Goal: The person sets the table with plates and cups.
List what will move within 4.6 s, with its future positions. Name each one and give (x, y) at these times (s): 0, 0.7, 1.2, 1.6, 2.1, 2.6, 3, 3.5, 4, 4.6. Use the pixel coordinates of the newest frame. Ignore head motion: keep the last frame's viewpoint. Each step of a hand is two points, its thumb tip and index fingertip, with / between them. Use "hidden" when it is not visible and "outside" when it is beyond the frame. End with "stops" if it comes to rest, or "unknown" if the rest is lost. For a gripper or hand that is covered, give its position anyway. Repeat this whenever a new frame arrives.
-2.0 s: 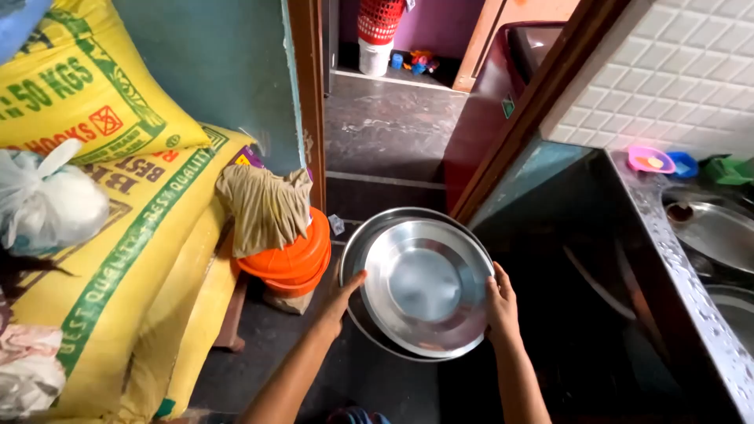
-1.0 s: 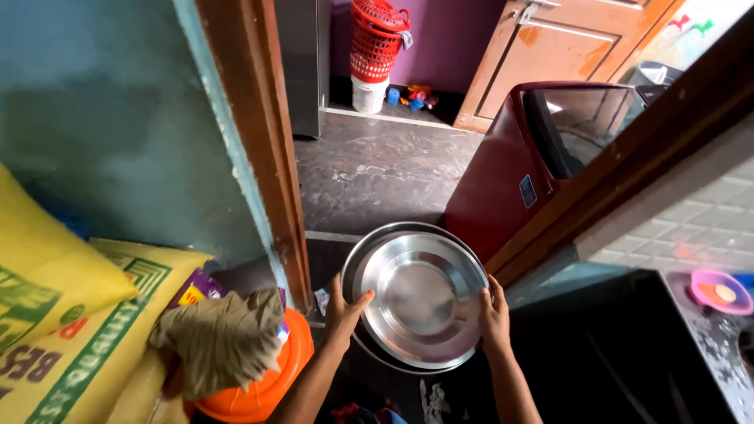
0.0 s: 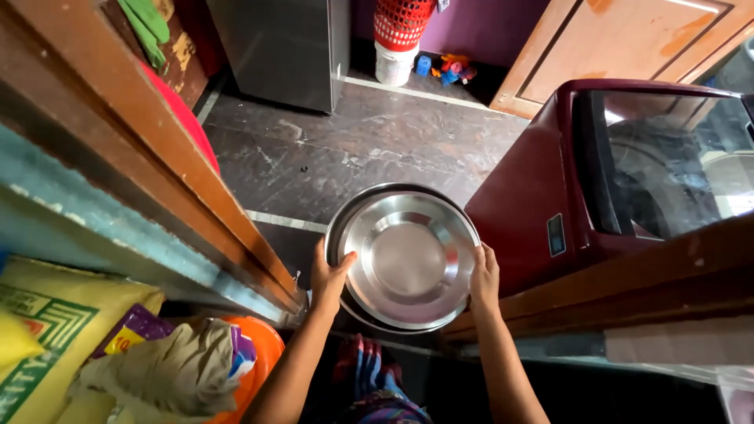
wide-rimmed steel plate: (410, 259) (389, 200) (397, 171) (407, 152) (387, 121) (345, 87) (305, 66) (259, 48) (237, 33) (191, 30)
large steel plate with raised edge: (403, 258) (383, 198) (393, 170) (403, 150) (384, 120) (342, 86) (302, 65) (256, 47) (234, 33) (189, 31)
left hand: (354, 255)/(333, 234) (337, 191)/(319, 176) (349, 162)/(331, 151) (362, 142)/(346, 135) (343, 118)/(321, 115) (302, 88)/(280, 86) (263, 67)/(241, 68) (221, 53)/(195, 52) (206, 47)/(187, 50) (160, 48)/(143, 54)
right hand: (481, 247)/(474, 240) (451, 188)/(448, 186) (455, 162)/(453, 159) (460, 141)/(459, 137) (435, 103)/(436, 93) (387, 65)/(389, 56) (348, 42)/(348, 37) (293, 19)/(291, 16) outside outside

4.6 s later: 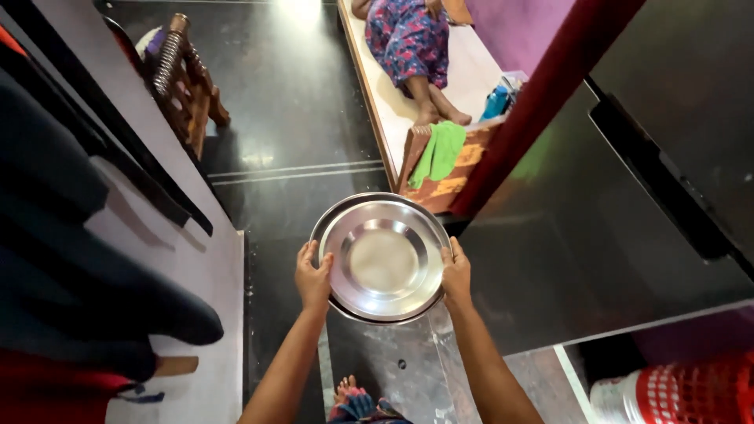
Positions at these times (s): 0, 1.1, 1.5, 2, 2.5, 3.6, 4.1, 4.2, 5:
wide-rimmed steel plate: (383, 259) (356, 180) (359, 150) (345, 135) (324, 108) (297, 72) (297, 49) (298, 45) (291, 26)
large steel plate with raised edge: (381, 258) (354, 180) (357, 149) (343, 135) (322, 108) (295, 71) (294, 48) (295, 45) (289, 25)
left hand: (330, 254)/(315, 242) (311, 180)/(295, 173) (317, 153)/(300, 147) (305, 137)/(289, 133) (285, 109)/(270, 105) (260, 73)/(245, 70) (262, 47)/(249, 45) (264, 44)/(252, 42) (258, 23)/(248, 21)
right hand: (444, 247)/(450, 236) (404, 165)/(408, 158) (404, 131)/(405, 125) (386, 117)/(384, 111) (365, 93)/(367, 88) (333, 56)/(334, 53) (330, 36)/(332, 32) (331, 33)/(332, 30) (323, 15)/(324, 13)

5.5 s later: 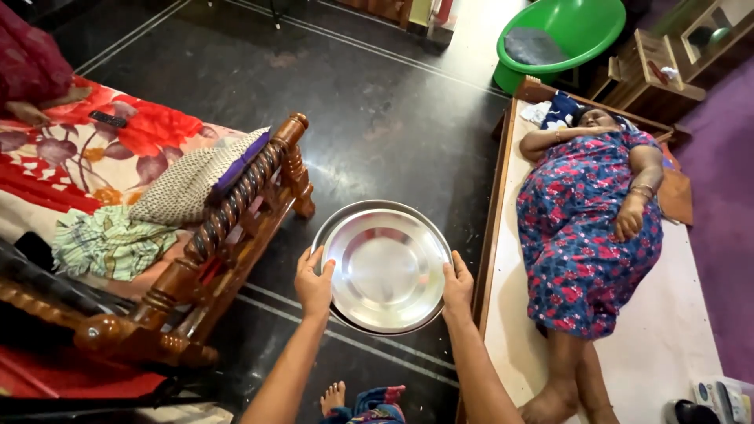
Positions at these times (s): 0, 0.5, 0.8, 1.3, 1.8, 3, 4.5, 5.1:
wide-rimmed steel plate: (385, 269) (377, 241) (373, 231) (386, 200) (397, 172) (369, 119) (393, 64) (383, 47)
large steel plate with raised edge: (382, 266) (375, 239) (371, 229) (384, 198) (395, 170) (367, 117) (392, 63) (382, 46)
left hand: (332, 260)/(321, 247) (326, 230)/(317, 218) (324, 220)/(315, 208) (340, 188)/(331, 178) (355, 161)/(346, 152) (329, 107)/(321, 99) (360, 56)/(352, 52) (352, 38)/(343, 34)
right hand: (446, 263)/(453, 251) (436, 237)/(444, 227) (431, 229)/(439, 219) (439, 196)/(446, 188) (446, 167)/(452, 160) (415, 116)/(420, 111) (430, 58)/(433, 55) (418, 42)/(422, 40)

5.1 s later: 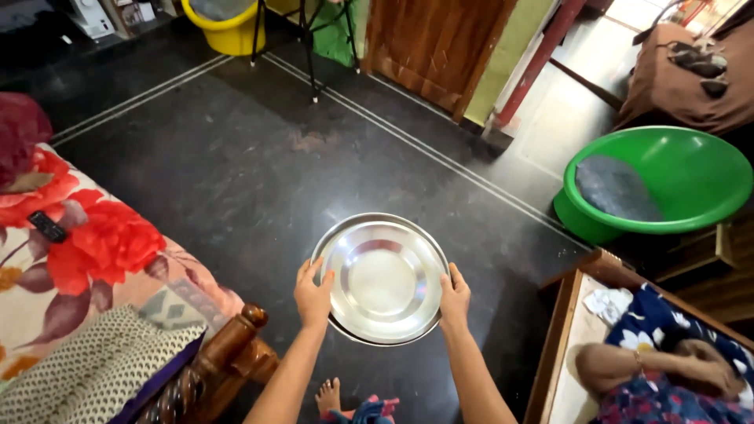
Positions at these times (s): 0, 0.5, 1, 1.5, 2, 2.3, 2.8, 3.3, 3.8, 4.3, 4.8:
wide-rimmed steel plate: (382, 280) (365, 232) (360, 210) (369, 180) (376, 146) (371, 135) (347, 105) (331, 90) (328, 81) (340, 68) (349, 64)
large steel plate with raised edge: (381, 278) (362, 230) (358, 208) (367, 178) (375, 145) (369, 134) (346, 103) (329, 89) (326, 80) (339, 67) (348, 62)
left hand: (331, 270)/(321, 257) (315, 221)/(305, 210) (313, 200)/(303, 189) (327, 170)/(317, 161) (338, 139)/(328, 130) (334, 128)/(324, 120) (311, 95)/(301, 88) (294, 82)/(285, 75) (293, 72)/(284, 66) (308, 59)/(298, 53) (318, 55)/(308, 49)
right hand: (442, 274)/(450, 263) (421, 227)/(429, 218) (413, 204)/(420, 197) (418, 175)/(424, 169) (422, 140)/(426, 136) (415, 129)/(419, 124) (390, 101)/(395, 97) (372, 86)/(377, 83) (368, 77)/(373, 75) (378, 63)/(382, 62) (385, 58)/(388, 56)

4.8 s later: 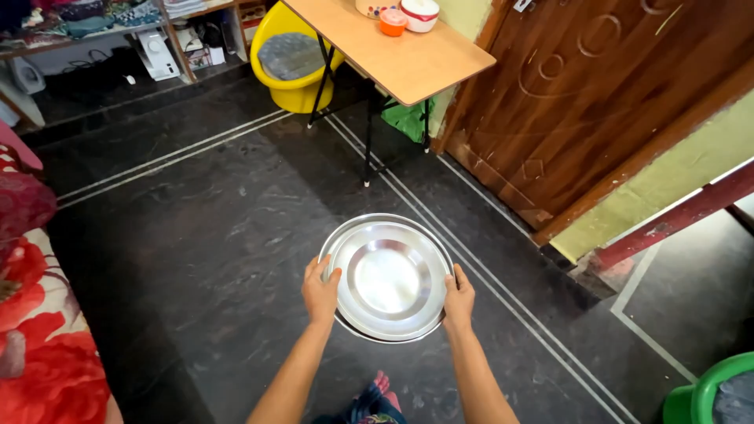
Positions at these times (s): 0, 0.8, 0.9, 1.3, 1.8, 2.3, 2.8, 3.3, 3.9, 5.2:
wide-rimmed steel plate: (388, 280) (378, 234) (376, 226) (370, 209) (375, 198) (392, 175) (404, 162) (406, 154) (401, 127) (414, 90)
large steel plate with raised edge: (386, 278) (376, 232) (374, 224) (368, 207) (374, 196) (391, 174) (403, 160) (405, 152) (401, 126) (413, 89)
left hand: (339, 271)/(328, 255) (331, 222)/(321, 210) (330, 214)/(321, 202) (325, 194)/(317, 182) (333, 183)/(325, 171) (353, 161)/(346, 150) (367, 147)/(360, 138) (371, 140)/(363, 131) (367, 112)/(360, 103) (384, 74)/(378, 68)
right hand: (448, 275)/(454, 264) (434, 232)/(438, 222) (432, 225)/(439, 217) (424, 210)/(432, 203) (428, 199)/(434, 193) (443, 175)/(448, 171) (451, 162)/(456, 158) (451, 153)/(456, 149) (445, 129)/(451, 126) (454, 94)/(459, 92)

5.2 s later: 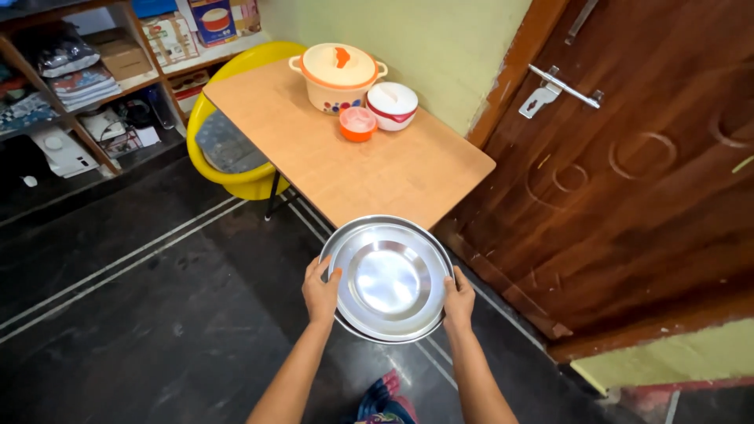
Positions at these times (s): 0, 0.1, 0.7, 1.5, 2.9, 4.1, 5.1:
wide-rimmed steel plate: (388, 281) (390, 276) (386, 245) (370, 194) (397, 176) (390, 168) (301, 136)
large steel plate with raised edge: (386, 279) (388, 274) (385, 244) (369, 193) (396, 175) (398, 179) (414, 132)
left hand: (339, 270)/(329, 257) (341, 265)/(331, 252) (341, 238)/(331, 228) (330, 185)/(321, 178) (366, 172)/(357, 167) (357, 170)/(350, 163) (282, 157)/(268, 153)
right hand: (447, 277)/(454, 266) (449, 271)/(455, 260) (439, 237)/(444, 229) (418, 188)/(424, 183) (437, 171)/(441, 166) (438, 170)/(442, 162) (431, 164)/(432, 160)

